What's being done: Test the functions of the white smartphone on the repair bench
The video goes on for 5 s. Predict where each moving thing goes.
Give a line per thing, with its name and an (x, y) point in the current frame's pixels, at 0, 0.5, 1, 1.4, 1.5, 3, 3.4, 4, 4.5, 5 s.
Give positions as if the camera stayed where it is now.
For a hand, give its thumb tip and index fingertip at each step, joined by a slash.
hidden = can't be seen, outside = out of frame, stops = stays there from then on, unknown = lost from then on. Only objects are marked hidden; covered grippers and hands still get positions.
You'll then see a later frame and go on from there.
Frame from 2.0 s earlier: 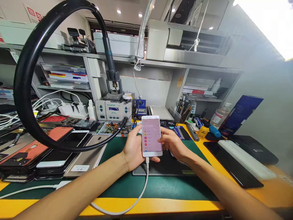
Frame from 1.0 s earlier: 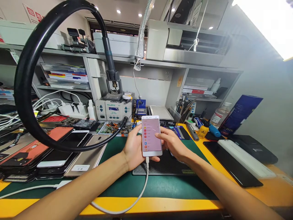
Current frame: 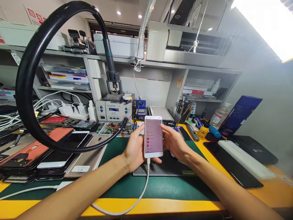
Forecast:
right hand: (160, 124)/(151, 131) (161, 123)/(150, 128) (160, 125)/(150, 128) (160, 151)/(147, 132) (160, 152)/(147, 133) (155, 135)/(148, 130) (156, 132)/(148, 129) (158, 156)/(146, 131) (154, 156)/(148, 133) (155, 156)/(147, 131)

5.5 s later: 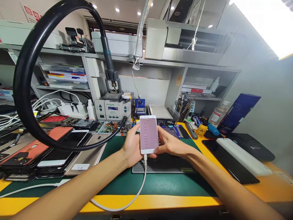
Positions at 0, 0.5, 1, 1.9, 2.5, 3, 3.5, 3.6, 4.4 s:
right hand: (154, 154)/(145, 130) (155, 156)/(147, 133) (150, 144)/(148, 132) (157, 143)/(148, 131) (154, 143)/(148, 132) (154, 143)/(147, 130) (152, 141)/(148, 131) (152, 140)/(148, 131) (151, 139)/(150, 132)

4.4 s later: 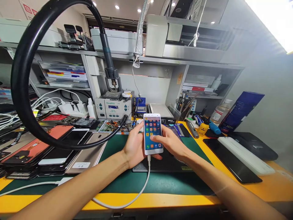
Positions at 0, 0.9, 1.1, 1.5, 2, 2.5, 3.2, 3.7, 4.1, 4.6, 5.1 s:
right hand: (151, 137)/(150, 131) (152, 133)/(149, 130) (149, 135)/(149, 130) (156, 128)/(150, 129) (157, 125)/(152, 128) (158, 126)/(151, 128) (157, 130)/(150, 129) (159, 142)/(150, 131) (157, 141)/(149, 131) (157, 135)/(149, 128) (156, 125)/(149, 130)

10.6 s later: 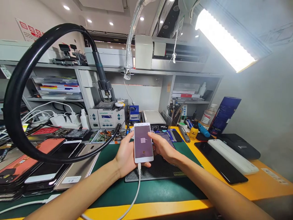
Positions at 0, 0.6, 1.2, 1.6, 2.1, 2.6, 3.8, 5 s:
white smartphone: (143, 142) (143, 142) (143, 143) (143, 142) (143, 142) (143, 142) (143, 143) (139, 138)
left hand: (137, 131)/(152, 139) (138, 132)/(153, 138) (138, 131)/(153, 139) (138, 132)/(152, 140) (139, 132)/(153, 139) (139, 132)/(153, 138) (138, 131)/(153, 138) (133, 128)/(147, 135)
right hand: (147, 132)/(141, 138) (147, 132)/(140, 137) (147, 132)/(142, 138) (147, 133)/(142, 140) (147, 133)/(141, 138) (147, 133)/(143, 139) (147, 132)/(142, 139) (162, 119)/(163, 139)

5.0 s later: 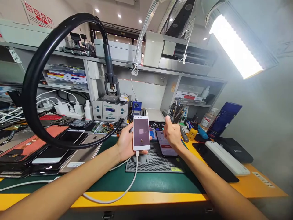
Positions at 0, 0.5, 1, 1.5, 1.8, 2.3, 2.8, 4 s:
dark smartphone with lit screen: (166, 144) (166, 144) (166, 144) (166, 144) (163, 140) (175, 149) (232, 152) (227, 155)
left hand: (137, 122)/(149, 130) (136, 122)/(149, 131) (137, 123)/(151, 131) (137, 123)/(151, 131) (137, 124)/(150, 132) (138, 125)/(148, 130) (139, 127)/(150, 132) (140, 127)/(151, 132)
right hand: (165, 117)/(164, 136) (176, 125)/(173, 125) (175, 127)/(171, 130) (176, 125)/(173, 127) (159, 143)/(168, 135) (177, 164)/(182, 145) (233, 163)/(236, 149) (228, 165)/(243, 154)

